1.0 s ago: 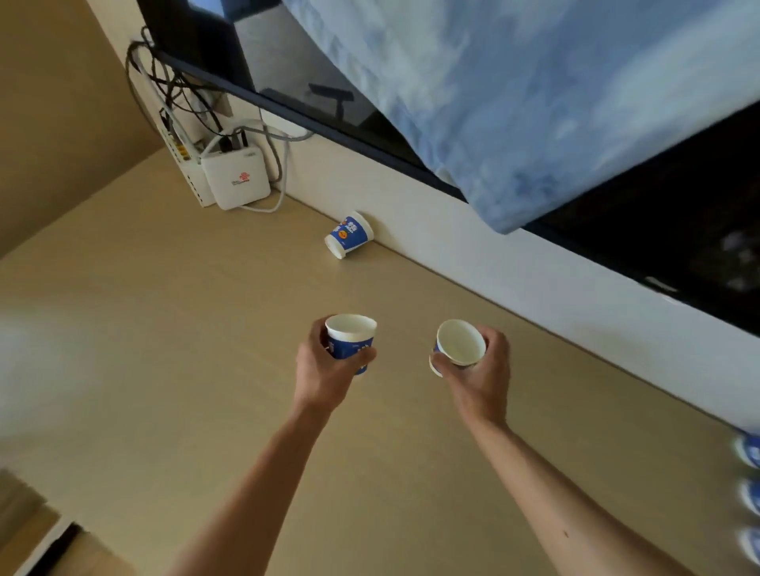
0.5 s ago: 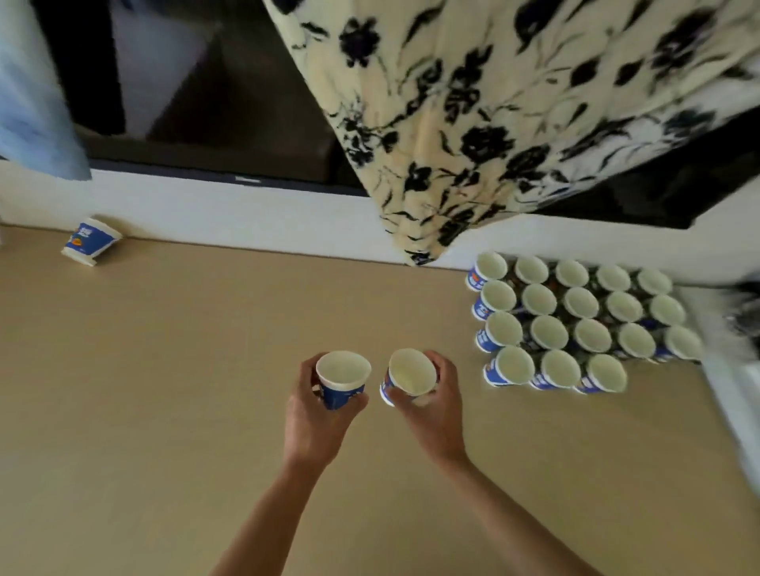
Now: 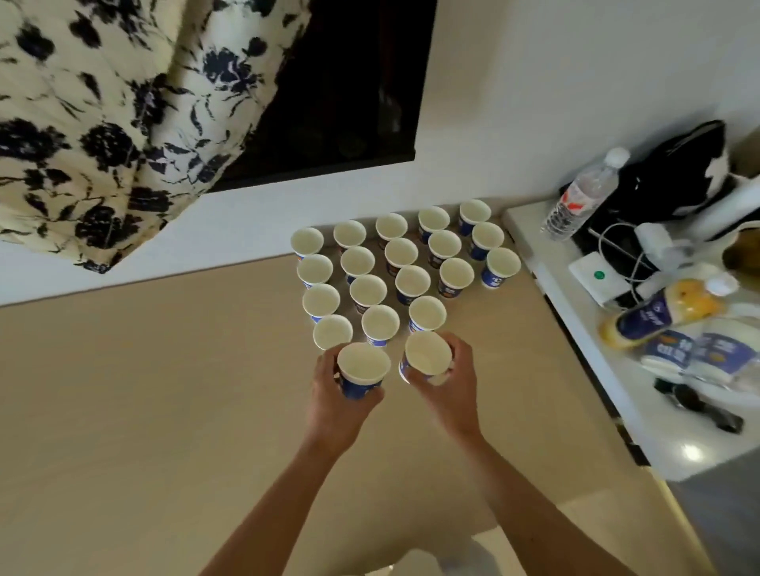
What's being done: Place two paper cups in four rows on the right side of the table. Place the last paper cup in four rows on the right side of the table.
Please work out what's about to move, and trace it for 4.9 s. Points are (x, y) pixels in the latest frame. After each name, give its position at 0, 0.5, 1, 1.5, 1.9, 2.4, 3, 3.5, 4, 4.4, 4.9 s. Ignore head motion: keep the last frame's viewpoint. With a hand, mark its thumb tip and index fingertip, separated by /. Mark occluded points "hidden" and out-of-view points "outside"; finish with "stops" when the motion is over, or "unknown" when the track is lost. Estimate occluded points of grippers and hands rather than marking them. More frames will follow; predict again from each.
blue and white paper cup: (425, 356) (474, 318) (469, 310) stops
blue and white paper cup: (362, 369) (421, 357) (427, 357) (425, 359) (433, 354) (486, 332) (516, 298) stops
left hand: (379, 394)/(358, 354) (434, 377)/(411, 339) (442, 376)/(417, 336) (439, 378)/(415, 340) (448, 373)/(423, 335) (495, 357)/(471, 307) (454, 367)/(441, 339) (437, 372)/(427, 347) (413, 371)/(400, 348) (285, 375)/(268, 354) (1, 407)/outside
right hand: (404, 368)/(437, 337) (459, 330)/(485, 302) (457, 322)/(479, 293) (458, 314)/(481, 288) (477, 342)/(505, 302) (477, 362)/(483, 327) (495, 315)/(520, 299) (493, 309)/(520, 293) (490, 372)/(514, 351) (323, 356)/(326, 329) (98, 396)/(97, 365)

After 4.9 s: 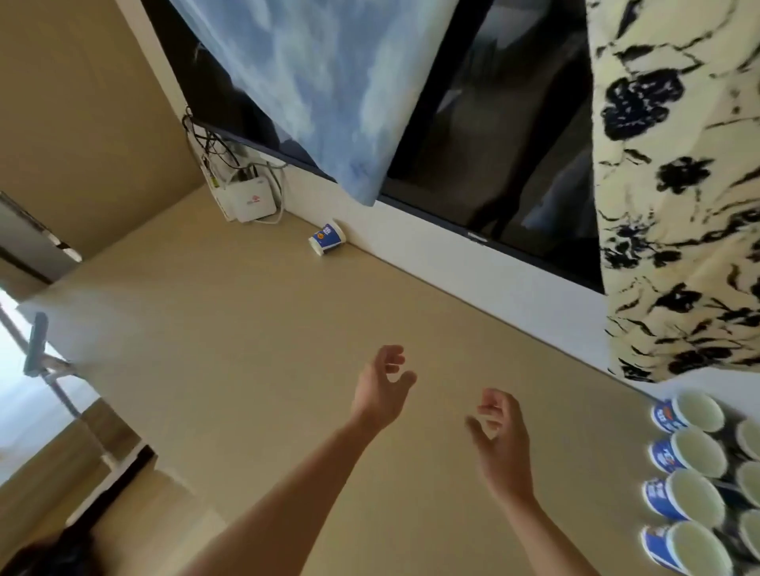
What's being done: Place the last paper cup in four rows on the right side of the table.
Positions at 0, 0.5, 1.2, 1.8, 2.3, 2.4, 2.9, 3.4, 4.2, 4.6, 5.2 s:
blue and white paper cup: (327, 239) (327, 239) (338, 241) (554, 491) outside outside outside outside outside stops
left hand: (413, 373)/(404, 352) (338, 273)/(326, 255) (349, 253)/(332, 246) (557, 543)/(537, 477) outside outside outside outside outside outside outside
right hand: (468, 420)/(484, 395) (415, 388)/(425, 361) (429, 360)/(441, 336) (533, 507)/(558, 475) outside outside outside outside outside outside outside

